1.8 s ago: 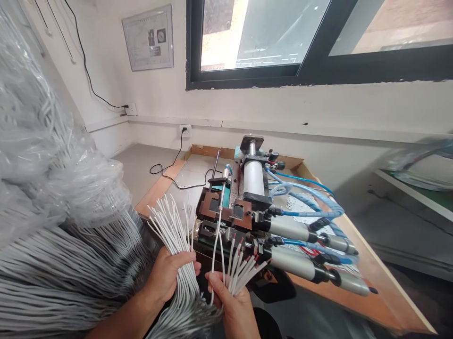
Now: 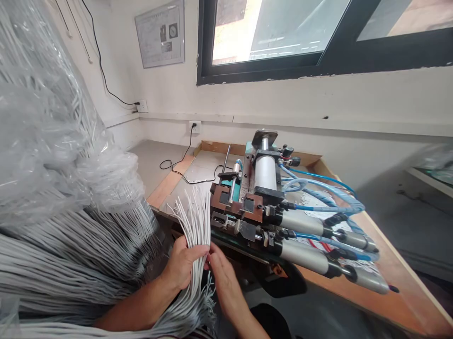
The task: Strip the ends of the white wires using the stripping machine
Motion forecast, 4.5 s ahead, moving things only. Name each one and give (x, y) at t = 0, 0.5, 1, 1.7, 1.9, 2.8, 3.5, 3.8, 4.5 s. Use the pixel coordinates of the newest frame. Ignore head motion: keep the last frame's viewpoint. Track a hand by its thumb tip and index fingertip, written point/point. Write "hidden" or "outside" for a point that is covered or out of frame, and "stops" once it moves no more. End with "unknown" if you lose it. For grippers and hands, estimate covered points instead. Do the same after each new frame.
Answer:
small bunch of stripped white wires: hidden (219, 237) (225, 232) (223, 252) (223, 253) (228, 241) (243, 248) (245, 249) (244, 252)
right hand: (211, 250)/(201, 243) (215, 244)/(212, 250) (225, 233)/(218, 235) (223, 265)/(215, 275) (222, 265)/(216, 275) (229, 241)/(221, 241) (225, 241)/(220, 242) (227, 242)/(221, 245) (228, 240)/(225, 247)

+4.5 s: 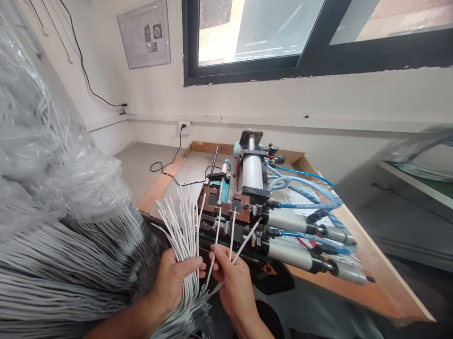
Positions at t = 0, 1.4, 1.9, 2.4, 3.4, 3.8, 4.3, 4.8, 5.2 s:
small bunch of stripped white wires: (232, 256) (232, 257) (235, 248) (237, 258) (235, 248) (228, 252) (241, 268) (233, 250) (238, 255)
left hand: (202, 258)/(201, 257) (199, 254)/(200, 254) (201, 257)/(200, 257) (201, 256)/(201, 257) (198, 251)/(199, 250) (203, 257)/(206, 251) (194, 249)/(194, 250) (199, 256)/(198, 253) (198, 254)/(197, 252)
right hand: (216, 244)/(214, 252) (213, 248)/(210, 257) (214, 243)/(210, 246) (213, 251)/(210, 262) (215, 239)/(211, 247) (206, 245)/(202, 249) (215, 258)/(213, 266) (212, 246)/(206, 244) (216, 248)/(212, 253)

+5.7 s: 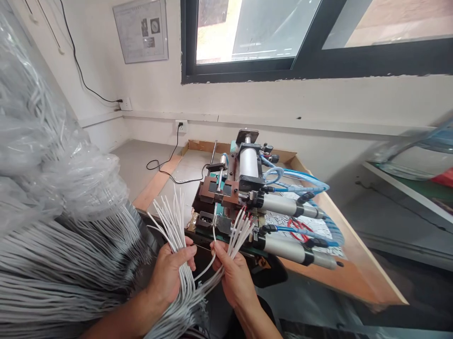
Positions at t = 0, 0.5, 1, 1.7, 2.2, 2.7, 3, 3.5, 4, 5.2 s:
large bundle of white wires: (181, 252) (176, 268) (177, 284) (181, 276) (182, 276) (183, 274) (179, 272) (173, 263) (176, 243) (182, 251)
small bunch of stripped white wires: (235, 246) (217, 302) (217, 324) (227, 304) (218, 269) (219, 261) (226, 266) (217, 293) (233, 278) (218, 267)
left hand: (194, 247)/(192, 243) (194, 266)/(192, 261) (197, 285)/(194, 276) (201, 277)/(195, 271) (201, 280)/(201, 281) (201, 277)/(202, 277) (199, 276)/(196, 269) (192, 261)/(188, 256) (193, 236)/(192, 238) (199, 247)/(200, 250)
right hand: (216, 242)/(211, 246) (201, 306)/(197, 320) (204, 323)/outside (209, 303)/(200, 311) (200, 265)/(197, 270) (201, 264)/(198, 267) (209, 261)/(203, 266) (196, 290)/(192, 300) (207, 267)/(203, 273) (200, 264)/(197, 282)

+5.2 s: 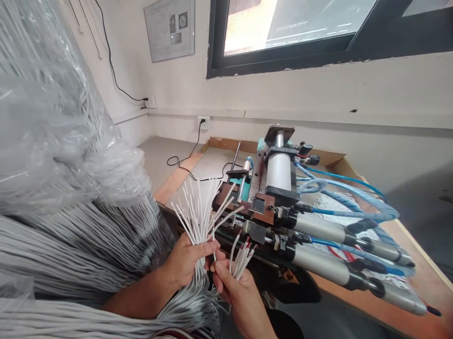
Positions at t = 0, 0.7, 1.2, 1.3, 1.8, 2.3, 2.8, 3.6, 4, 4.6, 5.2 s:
large bundle of white wires: (200, 245) (199, 238) (206, 250) (205, 251) (200, 244) (204, 249) (204, 247) (205, 255) (201, 246) (200, 250) (203, 239)
small bunch of stripped white wires: (238, 267) (251, 295) hidden hidden hidden hidden hidden hidden hidden hidden hidden
small bunch of stripped white wires: hidden hidden hidden hidden (236, 242) (235, 239) (252, 248) (248, 246) (259, 262) (236, 249) (256, 248)
left hand: (218, 244)/(220, 247) (207, 219)/(207, 225) (218, 250)/(218, 248) (219, 252)/(220, 250) (212, 240)/(211, 244) (218, 247)/(218, 250) (215, 243)/(214, 247) (223, 258)/(221, 254) (211, 242)/(212, 248) (216, 248)/(215, 247) (214, 233)/(215, 234)
right hand: (219, 261)/(214, 278) (225, 276)/(223, 263) unknown

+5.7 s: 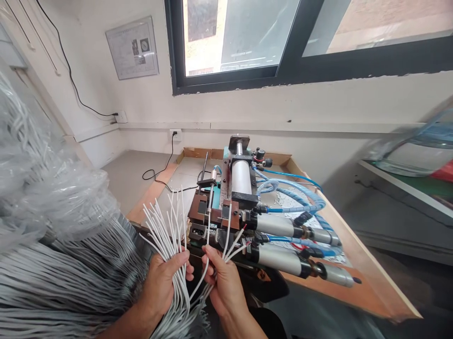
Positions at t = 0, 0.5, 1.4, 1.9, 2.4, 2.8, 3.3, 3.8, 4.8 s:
large bundle of white wires: (176, 259) (178, 271) (174, 277) (172, 270) (174, 275) (174, 269) (167, 264) (178, 261) (180, 274)
small bunch of stripped white wires: (228, 253) (218, 256) (211, 264) (226, 267) (214, 263) (227, 256) (233, 258) hidden hidden
left hand: (188, 252)/(187, 253) (196, 268)/(193, 266) (190, 270)/(188, 269) (179, 256)/(184, 260) (187, 266)/(190, 268) (181, 256)/(183, 257) (176, 253)/(176, 254) (185, 247)/(182, 246) (193, 270)/(193, 266)
right hand: (207, 246)/(205, 252) (198, 249)/(194, 255) (194, 260)/(188, 265) (203, 263)/(204, 269) (195, 258)/(192, 260) (207, 250)/(204, 256) (212, 257)/(206, 266) (214, 311)/(218, 274) (194, 266)/(188, 264)

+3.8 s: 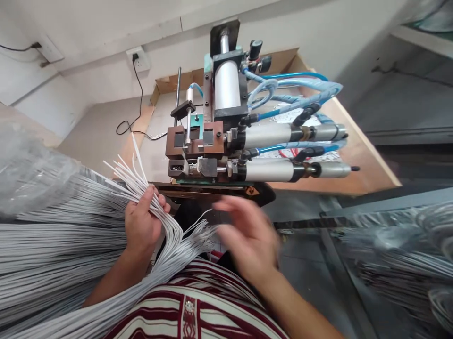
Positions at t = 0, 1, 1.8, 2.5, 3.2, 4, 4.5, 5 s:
large bundle of white wires: (152, 203) (157, 213) (146, 207) (148, 207) (151, 211) (153, 204) (154, 204) (156, 214)
small bunch of stripped white wires: hidden hidden (179, 191) (182, 186) (185, 190) (195, 186) (203, 188) (190, 192)
left hand: (156, 189)/(155, 188) (169, 206)/(169, 203) (153, 196)/(155, 198) (157, 200)/(161, 200) (161, 201)/(166, 201) (162, 195)/(165, 194) (160, 196)/(162, 197) (170, 205)/(170, 204)
right hand: (194, 233)/(199, 202) (168, 203)/(163, 203) (177, 207)/(175, 205) (179, 193)/(176, 195) (165, 196)/(165, 200) (172, 185)/(171, 186) (181, 186)/(177, 192) (168, 195)/(164, 201)

